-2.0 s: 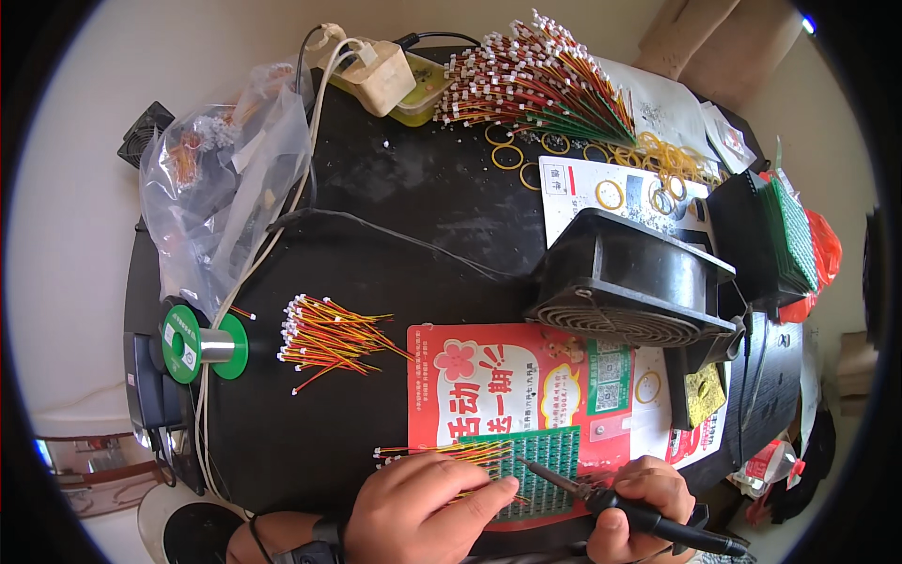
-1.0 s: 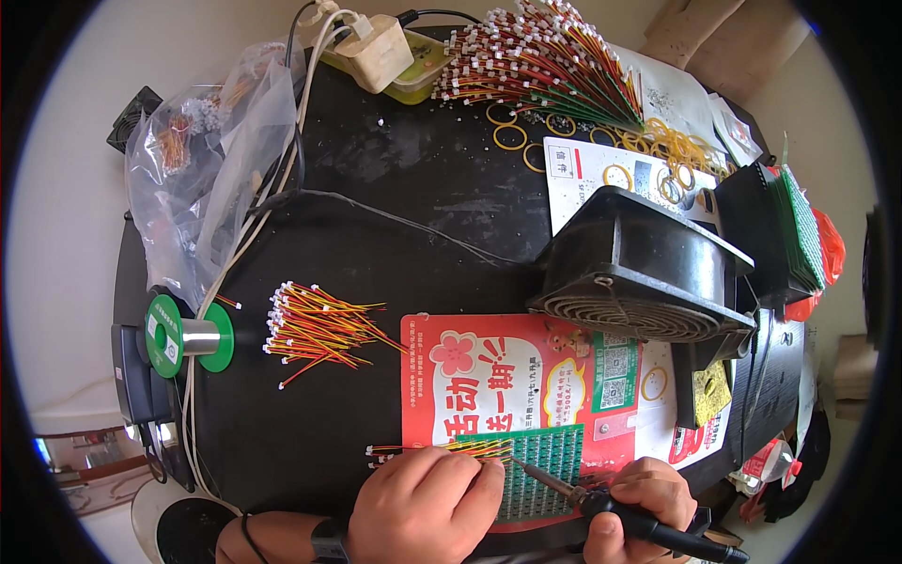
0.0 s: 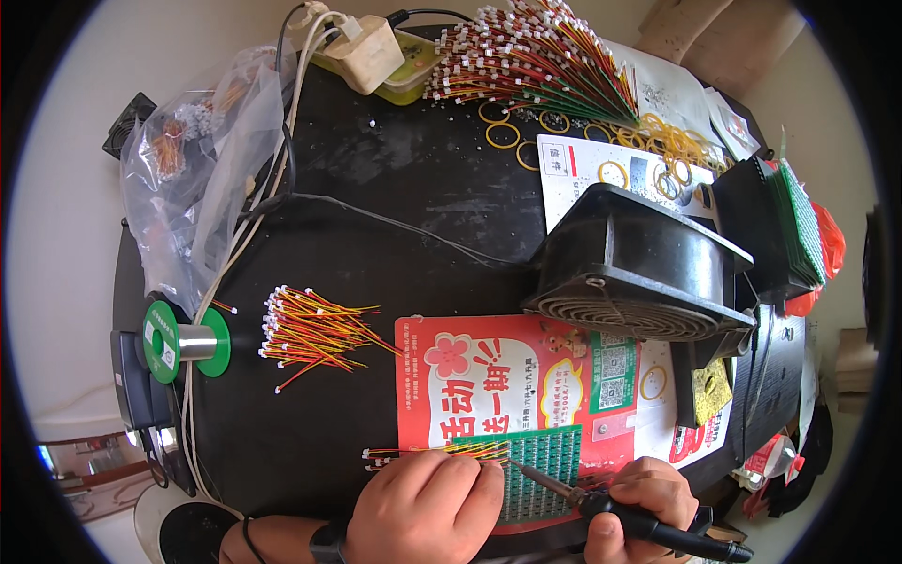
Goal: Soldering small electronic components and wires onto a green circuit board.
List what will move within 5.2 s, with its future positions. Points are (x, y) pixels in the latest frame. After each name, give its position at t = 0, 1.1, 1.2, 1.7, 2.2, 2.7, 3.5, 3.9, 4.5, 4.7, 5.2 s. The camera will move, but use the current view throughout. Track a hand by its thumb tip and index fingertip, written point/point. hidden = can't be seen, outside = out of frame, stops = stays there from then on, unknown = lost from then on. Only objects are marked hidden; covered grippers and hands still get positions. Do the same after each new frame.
black soldering iron: (629, 517) (633, 520) (633, 520) (628, 522) (637, 520) (630, 520) (634, 527) (641, 516) (647, 521) (644, 525) (638, 522)
red and yellow wire with white connector: (309, 367) (309, 367) (309, 367) (309, 367) (309, 367) (309, 367) (309, 367) (309, 367) (358, 429) (444, 504) (491, 500)
left hand: (482, 489)/(492, 470) (485, 493)/(491, 480) (486, 494)/(491, 480) (486, 489)/(490, 478) (486, 490)/(490, 477) (482, 489)/(488, 476) (481, 491)/(488, 474) (297, 404)/(285, 397) (334, 436)/(346, 423) (459, 500)/(467, 492) (489, 511)/(506, 495)
right hand: (593, 523)/(625, 485) (599, 525)/(628, 490) (599, 525)/(627, 491) (591, 523)/(623, 489) (611, 524)/(637, 487) (597, 520)/(625, 492) (603, 537)/(627, 498) (625, 523)/(641, 482) (623, 525)/(644, 492) (617, 529)/(642, 493) (607, 530)/(635, 493)

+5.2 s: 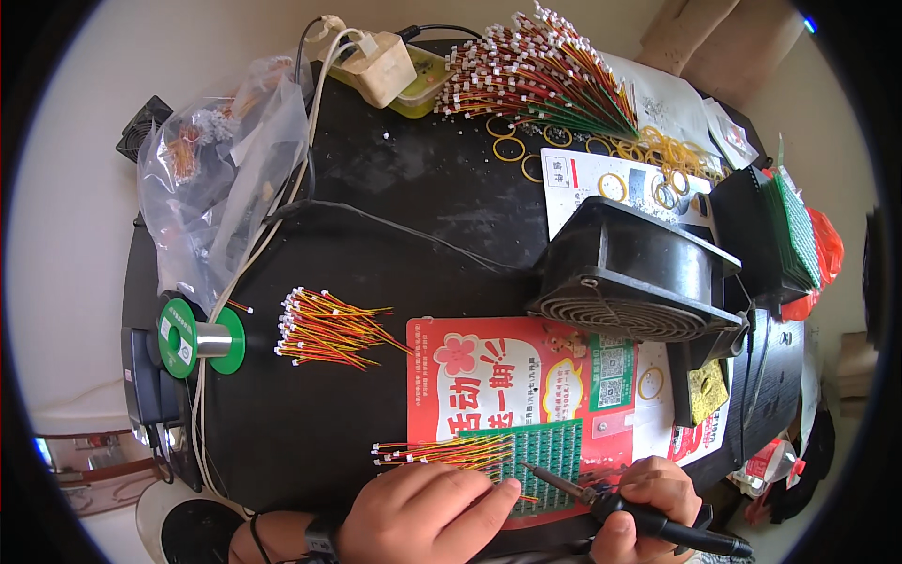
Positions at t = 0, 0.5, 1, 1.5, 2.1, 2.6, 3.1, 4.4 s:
red and yellow wire with white connector: (496, 492) (471, 463) (471, 463) (470, 462) (472, 459) (471, 459) stops
left hand: (494, 503)/(510, 487) (486, 490)/(494, 473) stops

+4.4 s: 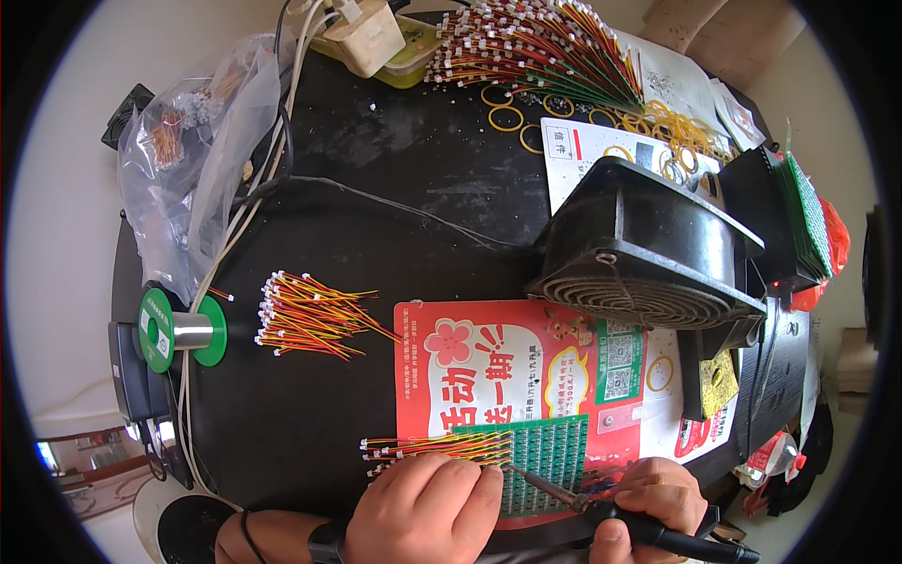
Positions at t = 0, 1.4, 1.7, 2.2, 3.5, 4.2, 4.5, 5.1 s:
black soldering iron: (631, 523) (755, 467) (735, 401) (761, 441) (797, 454) (818, 466) hidden hidden
left hand: (482, 494)/(491, 475) (481, 483)/(488, 478) (437, 423)/(434, 426) (428, 406)/(426, 407) (415, 433)/(415, 432) (442, 446)/(438, 444) (437, 442)/(437, 442) (435, 464)/(435, 467)
right hand: (602, 526)/(629, 494) (729, 483)/(762, 461) (718, 410)/(745, 380) (748, 439)/(772, 408) (816, 449)/(808, 451) unknown

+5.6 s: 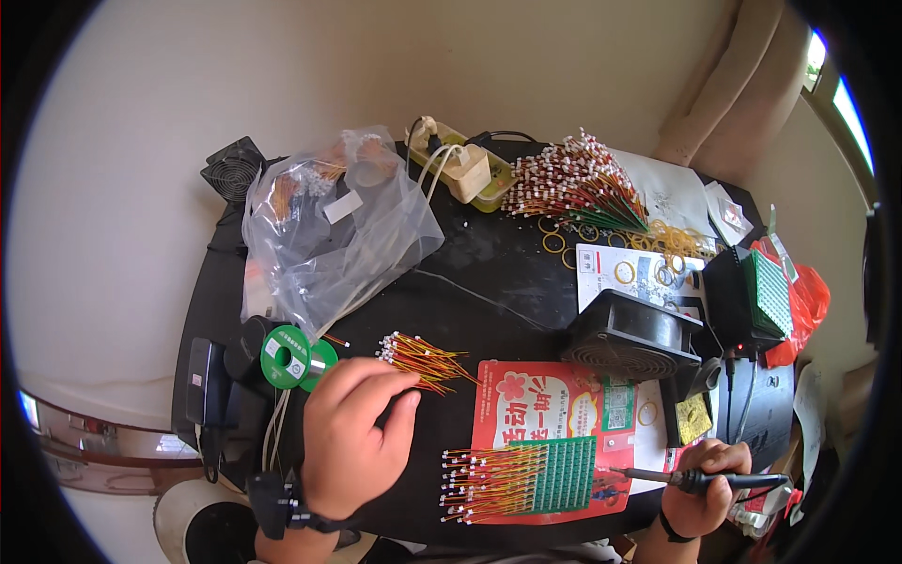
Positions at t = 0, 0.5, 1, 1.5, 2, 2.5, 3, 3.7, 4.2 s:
small bunch of red and yellow wires: (419, 361) (425, 366) (414, 376) (403, 374) (499, 395) (492, 397) (494, 396) stops
left hand: (400, 394)/(407, 371) (402, 395)/(437, 341) (413, 394)/(421, 370) (397, 388)/(404, 374) (484, 407)/(508, 385) (481, 405)/(499, 391) (489, 417)/(503, 381) (481, 415)/(498, 380) (493, 404)/(491, 391)
right hand: (720, 481)/(711, 467) (712, 478)/(705, 457) (706, 470)/(698, 459) (702, 474)/(694, 461) (707, 473)/(699, 460) (703, 480)/(693, 466) stops

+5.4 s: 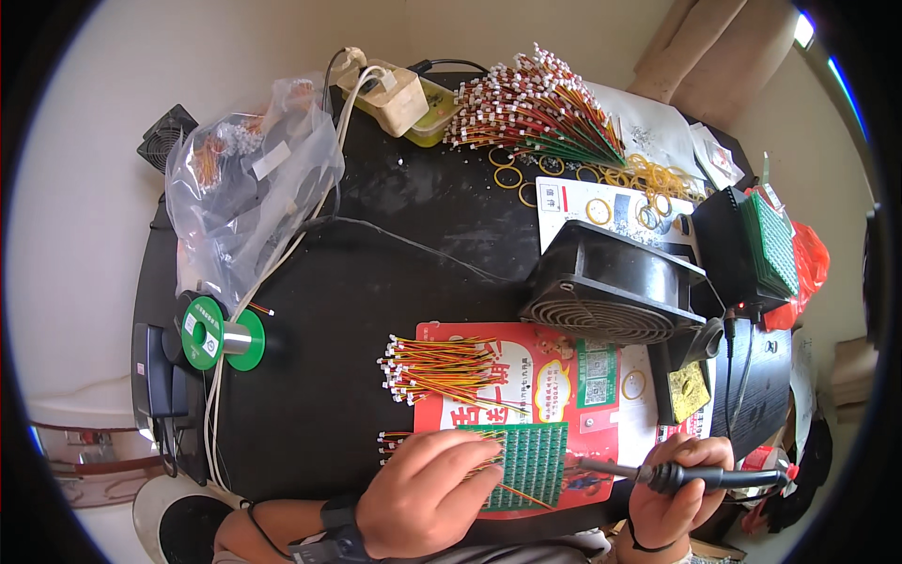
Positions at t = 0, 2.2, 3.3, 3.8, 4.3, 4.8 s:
black soldering iron: (676, 477) (604, 520) (591, 516) (621, 512) (601, 512) (597, 511)
red and yellow wire with white connector: (500, 485) (472, 463) (468, 466) (474, 458) stops
right hand: (696, 493)/(689, 459) (580, 524)/(609, 496) (569, 522)/(594, 496) (602, 520)/(625, 490) (577, 522)/(604, 494) (575, 520)/(604, 489)

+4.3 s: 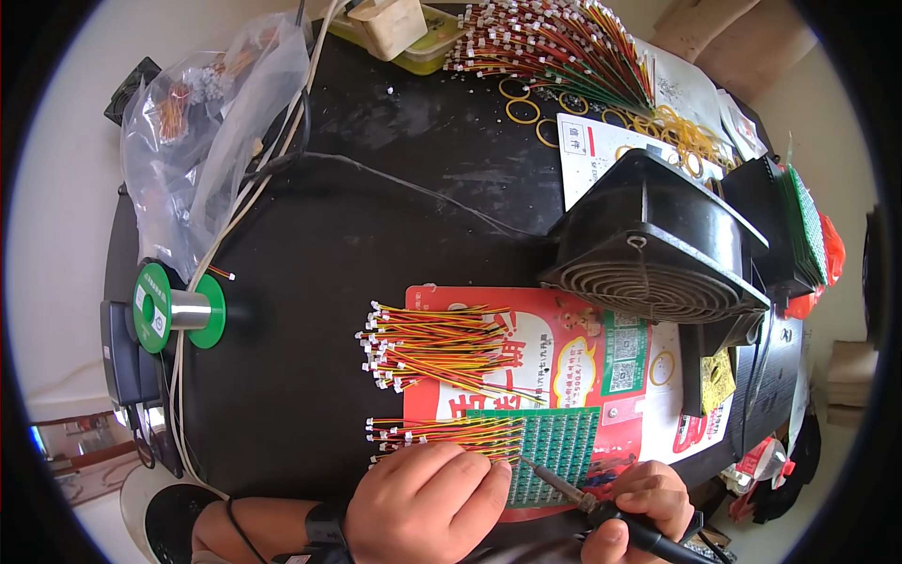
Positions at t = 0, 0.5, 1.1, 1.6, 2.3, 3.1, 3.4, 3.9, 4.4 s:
black soldering iron: (623, 522) (619, 520) (626, 521) (627, 524) (621, 520) (626, 519) (625, 518) (641, 523) (676, 518)
left hand: (485, 488)/(499, 471) (487, 490)/(498, 462) (482, 491)/(497, 468) (495, 498)/(500, 478) (495, 484)/(500, 470) (490, 481)/(498, 466) (493, 482)/(499, 465) (490, 477)/(496, 462) (420, 427)/(445, 415)
right hand: (595, 532)/(628, 500) (593, 529)/(628, 495) (606, 529)/(636, 498) (608, 530)/(636, 502) (593, 527)/(621, 497) (608, 526)/(633, 496) (603, 524)/(628, 497) (628, 531)/(651, 500) (661, 529)/(676, 488)

